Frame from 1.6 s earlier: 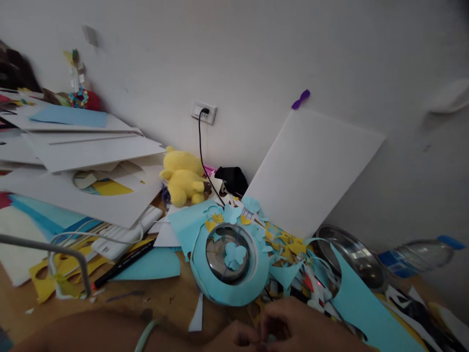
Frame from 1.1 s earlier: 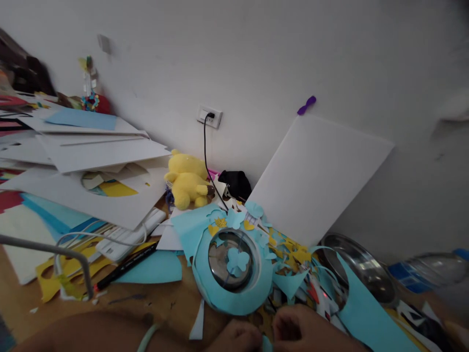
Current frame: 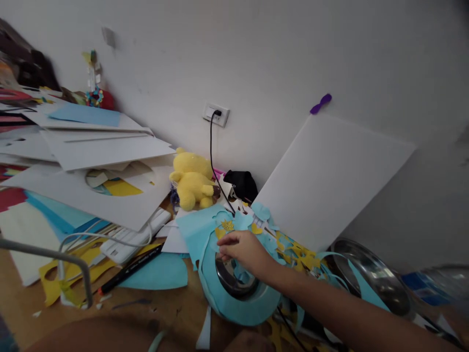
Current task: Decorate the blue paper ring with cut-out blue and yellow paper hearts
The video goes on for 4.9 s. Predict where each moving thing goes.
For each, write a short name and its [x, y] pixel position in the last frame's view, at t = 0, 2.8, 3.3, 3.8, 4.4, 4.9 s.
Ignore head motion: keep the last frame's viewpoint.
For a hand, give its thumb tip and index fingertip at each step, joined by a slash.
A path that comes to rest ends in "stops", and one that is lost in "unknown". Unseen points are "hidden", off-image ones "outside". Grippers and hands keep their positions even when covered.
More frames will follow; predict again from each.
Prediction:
yellow paper scrap with cut-out holes: [282, 334] [282, 334] outside outside outside outside

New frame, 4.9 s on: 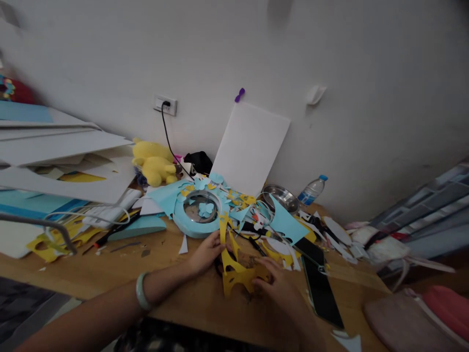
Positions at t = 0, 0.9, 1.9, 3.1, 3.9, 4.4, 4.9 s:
yellow paper scrap with cut-out holes: [239, 274] [258, 246] [237, 267] [292, 208] stops
rounded yellow paper piece: [309, 233] [309, 233] [309, 233] [309, 233] [295, 216] [284, 203] [234, 254]
left hand: [230, 242]/[233, 238] [236, 262]/[237, 248] [225, 241]/[231, 255] [230, 242]/[230, 259] [229, 242]/[228, 255] [231, 246]/[234, 236] [231, 250]/[234, 238]
right hand: [256, 279]/[253, 263] [273, 253]/[271, 256] [246, 296]/[250, 310] [310, 209]/[312, 210] unknown

